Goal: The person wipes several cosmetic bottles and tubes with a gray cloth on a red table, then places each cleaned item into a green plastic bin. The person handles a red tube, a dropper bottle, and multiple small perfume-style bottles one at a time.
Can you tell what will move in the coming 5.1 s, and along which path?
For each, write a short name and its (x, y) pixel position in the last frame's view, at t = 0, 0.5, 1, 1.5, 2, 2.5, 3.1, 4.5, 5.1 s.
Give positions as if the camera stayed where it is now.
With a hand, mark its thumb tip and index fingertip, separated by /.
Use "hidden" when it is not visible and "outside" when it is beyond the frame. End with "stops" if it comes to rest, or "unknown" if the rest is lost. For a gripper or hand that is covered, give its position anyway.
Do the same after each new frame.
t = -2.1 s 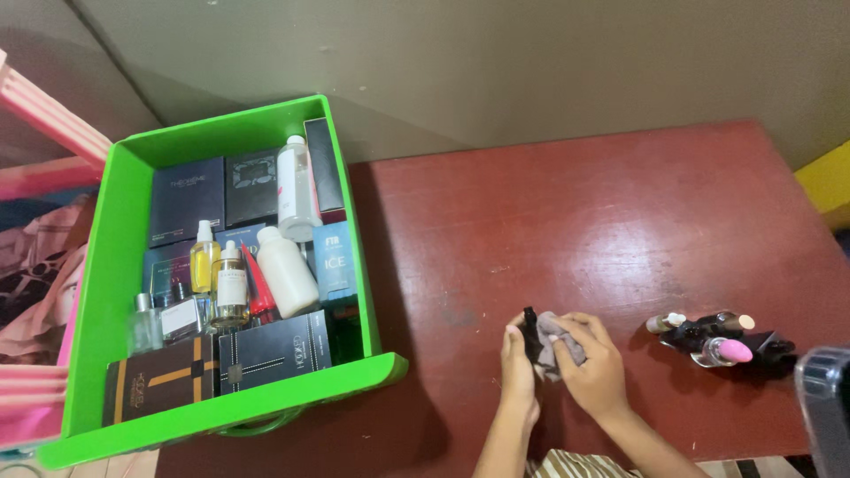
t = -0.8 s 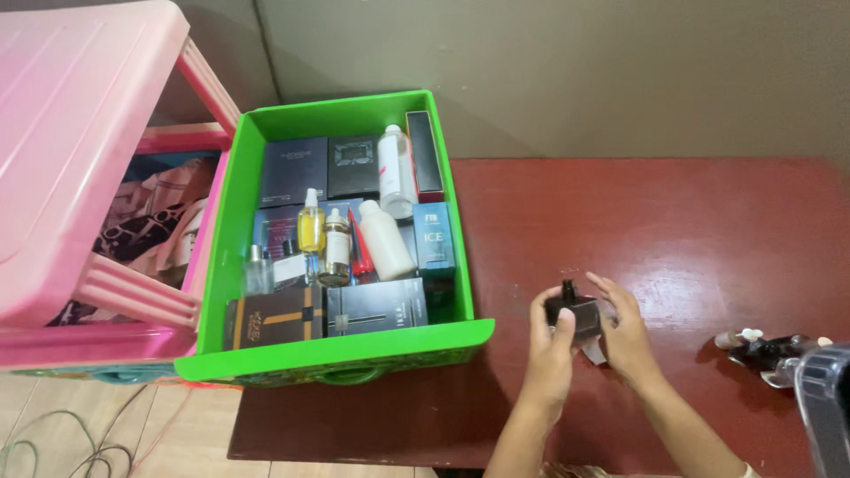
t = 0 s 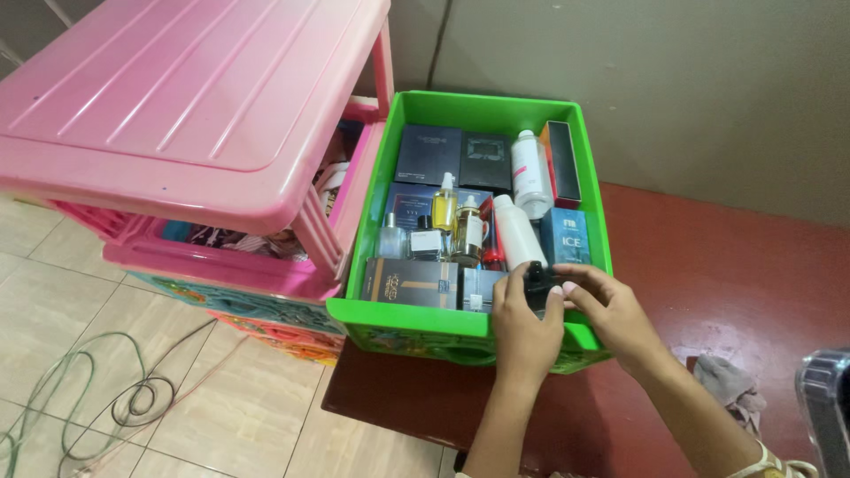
gray cloth: (726, 386) (726, 386) (726, 386) (726, 386) (726, 386) (726, 386) (726, 386) (726, 386) (752, 347)
square black perfume bottle: (541, 291) (468, 222) (402, 202) (403, 209) (416, 207) stops
gold-capped perfume bottle with pink label: hidden hidden hidden hidden hidden outside outside (818, 342) (722, 334)
left hand: (554, 291)/(528, 263) (480, 235)/(455, 202) (412, 216)/(396, 203) (404, 222)/(401, 217) (610, 234)/(600, 206) (756, 330)/(748, 308) outside (734, 330)/(756, 339) (666, 329)/(684, 331)
right hand: (566, 288)/(554, 271) (499, 250)/(494, 220) (477, 240)/(475, 216) (504, 237)/(501, 221) (645, 265)/(644, 253) (800, 341)/(801, 328) outside (777, 387)/(769, 357) (738, 372)/(736, 347)

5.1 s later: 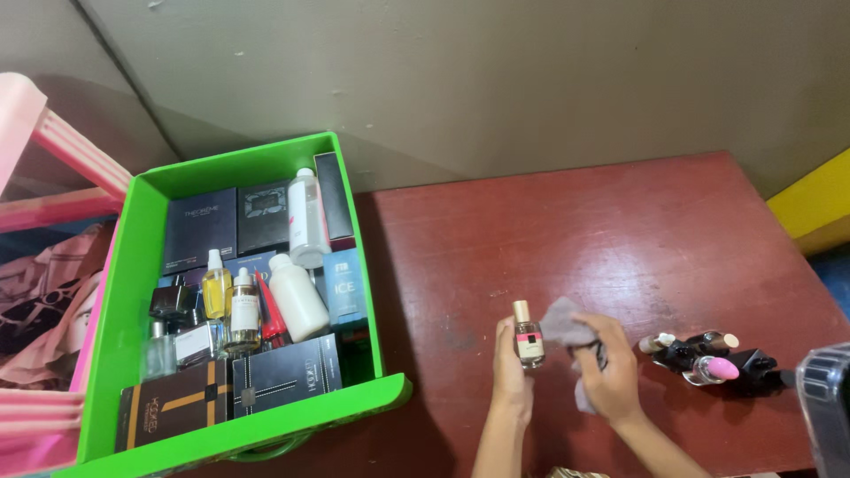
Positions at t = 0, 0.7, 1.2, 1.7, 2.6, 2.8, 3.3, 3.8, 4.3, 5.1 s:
gray cloth: (571, 332) (566, 341) (595, 352) (605, 354) (578, 342) (567, 365) (587, 367) (609, 355) (592, 362) (581, 362)
gold-capped perfume bottle with pink label: (527, 339) (553, 356) (577, 341) (585, 340) (559, 357) (555, 350) (565, 351) (593, 354) (569, 342) (563, 347)
left hand: (507, 326)/(526, 322) (529, 339)/(549, 330) (551, 341)/(572, 333) (562, 342)/(578, 329) (543, 341)/(555, 342) (529, 339)/(546, 340) (542, 346)/(557, 342) (569, 346)/(586, 339) (552, 340)/(565, 335) (533, 336)/(573, 338)
right hand: (576, 354)/(570, 327) (555, 342)/(567, 333) (582, 373)/(582, 353) (595, 364)/(601, 361) (568, 353)/(574, 348) (564, 377)/(570, 373) (580, 370)/(589, 347) (604, 359)/(606, 347) (583, 364)/(589, 350) (577, 367)/(583, 355)

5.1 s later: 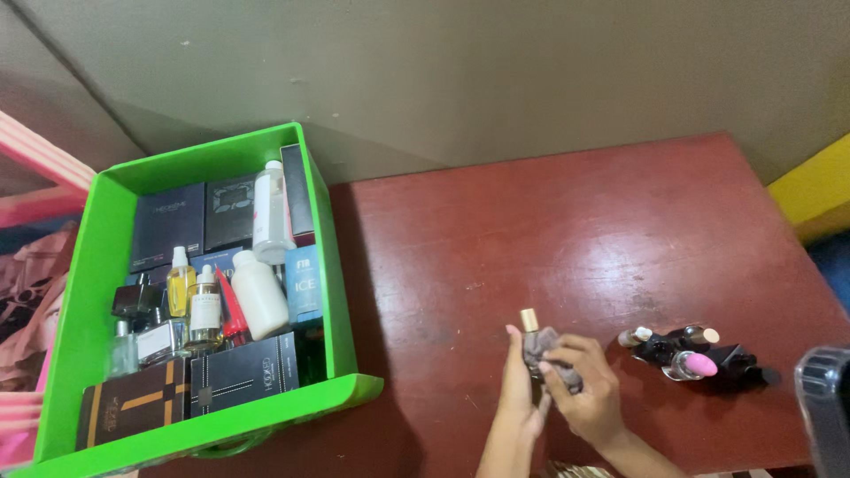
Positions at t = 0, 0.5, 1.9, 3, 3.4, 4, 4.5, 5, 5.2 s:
gray cloth: (549, 357) (556, 360) (497, 340) (497, 340) (497, 340) (497, 340) (497, 340) (497, 340) (515, 347)
gold-capped perfume bottle with pink label: (533, 341) (528, 349) (223, 302) (245, 230) (235, 230) stops
small pink dropper bottle with white tip: (634, 337) (634, 337) hidden hidden hidden hidden (625, 335) (537, 312) (475, 322)
left hand: (505, 329)/(548, 331) (497, 339)/(534, 338) (268, 315)/(237, 267) (291, 246)/(254, 215) (329, 241)/(300, 208) (550, 306)/(538, 274) (625, 340)/(625, 319) (534, 306)/(531, 307) (471, 318)/(482, 321)
right hand: (545, 362)/(551, 349) (550, 360)/(555, 348) (278, 328)/(264, 268) (275, 258)/(275, 229) (355, 245)/(357, 221) (569, 287)/(568, 268) (696, 307)/(695, 292) (604, 308)/(601, 291) (541, 344)/(537, 311)

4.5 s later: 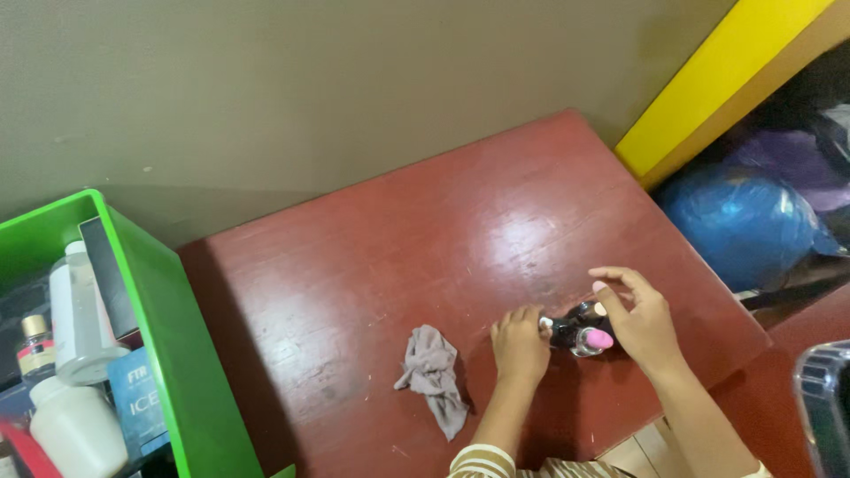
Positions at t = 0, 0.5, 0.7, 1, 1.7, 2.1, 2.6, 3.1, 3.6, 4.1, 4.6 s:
gray cloth: (433, 374) (433, 374) (440, 376) (420, 392) (360, 435) (379, 446) (405, 459) (438, 432) (445, 407) (443, 408) (437, 407)
small pink dropper bottle with white tip: (545, 325) (456, 331) (394, 358) (391, 391) (381, 396) (375, 399) (386, 399) (427, 378) (433, 374) (431, 375) (424, 375)
left hand: (545, 329)/(541, 308) (450, 325)/(449, 325) (388, 355)/(402, 353) (381, 384)/(398, 366) (360, 404)/(405, 370) (356, 405)/(387, 369) (355, 404)/(382, 362) (404, 384)/(420, 346) (419, 381)/(426, 344) (409, 381)/(425, 343) (404, 380)/(417, 342)
right hand: (599, 288)/(595, 272) (518, 310)/(512, 292) (468, 358)/(457, 325) (441, 370)/(432, 340) (404, 426)/(393, 397) (411, 426)/(412, 402) (423, 415)/(426, 405) (447, 393)/(451, 386) (445, 372)/(450, 349) stops

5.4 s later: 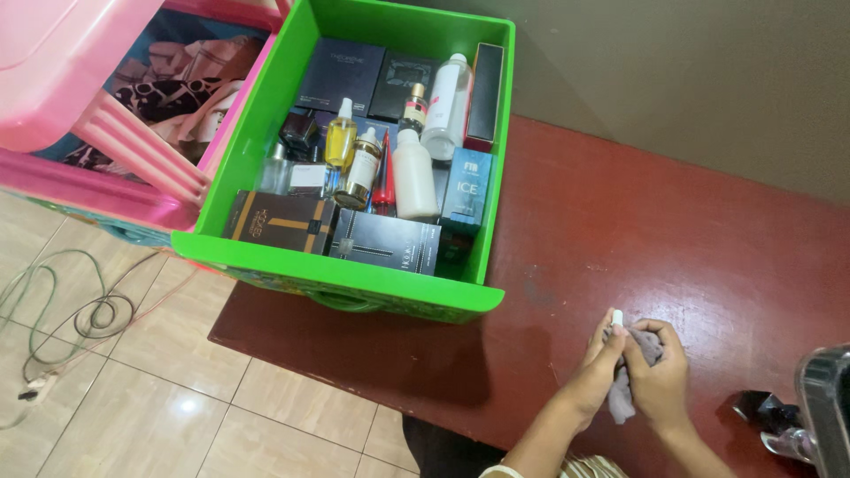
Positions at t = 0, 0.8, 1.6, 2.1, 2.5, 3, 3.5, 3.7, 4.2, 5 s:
gray cloth: (636, 358) (633, 365) (621, 371) (625, 349) (652, 358) (658, 370) (679, 384) (695, 362) (666, 366) (723, 395)
small pink dropper bottle with white tip: (616, 333) (616, 325) (607, 313) (611, 315) (639, 320) (647, 321) (667, 337) (676, 340) (645, 319) (673, 372)
left hand: (616, 324)/(612, 308) (616, 317)/(605, 301) (599, 303)/(598, 288) (601, 306)/(610, 292) (634, 312)/(631, 292) (637, 313)/(632, 291) (666, 330)/(653, 304) (679, 342)/(661, 318) (631, 310)/(661, 309) (672, 361)/(674, 357)
right hand: (622, 341)/(632, 334) (623, 345)/(633, 336) (610, 363)/(625, 358) (628, 344)/(639, 331) (643, 343)/(653, 341) (647, 354)/(664, 349) (666, 367)/(678, 361) (679, 352)/(687, 353) (657, 348)/(675, 347) (759, 389)/(745, 371)

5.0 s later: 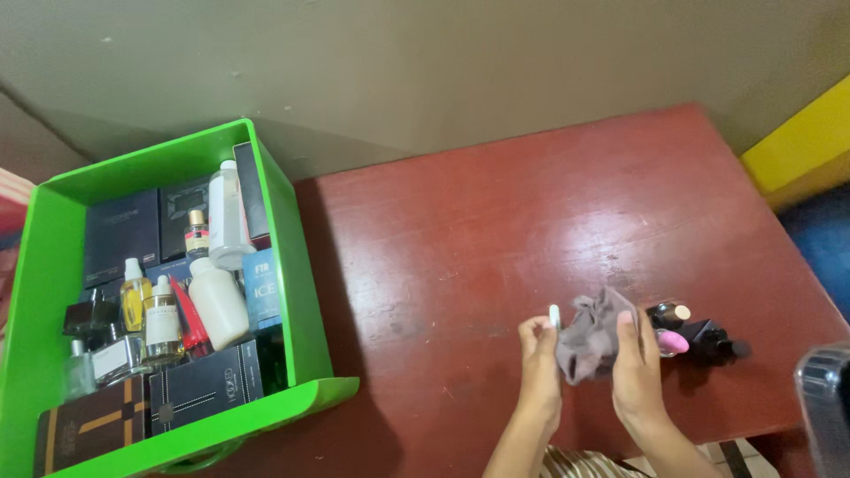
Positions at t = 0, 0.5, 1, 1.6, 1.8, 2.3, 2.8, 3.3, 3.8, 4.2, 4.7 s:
gray cloth: (592, 335) (559, 361) (537, 355) (513, 367) (519, 355) (524, 333) (514, 345) (460, 353) stops
small pink dropper bottle with white tip: (555, 329) (538, 344) (511, 342) (483, 338) (488, 333) (478, 332) (406, 318) (222, 310) (194, 260) (203, 257) (213, 259)
left hand: (548, 321)/(553, 314) (525, 336)/(538, 331) (493, 334)/(518, 336) (464, 333)/(494, 335) (473, 334)/(500, 333) (455, 324)/(485, 325) (410, 337)/(429, 309) (226, 321)/(223, 298) (198, 252)/(174, 245) (210, 253)/(202, 242) (219, 273)/(220, 266)
right hand: (616, 315)/(604, 301) (554, 360)/(560, 337) (533, 356)/(532, 334) (513, 362)/(514, 340) (517, 355)/(519, 334) (519, 329)/(528, 313) (503, 332)/(516, 303) (252, 345)/(240, 301) (241, 324)/(238, 298) (245, 324)/(240, 302) (243, 332)/(245, 313)

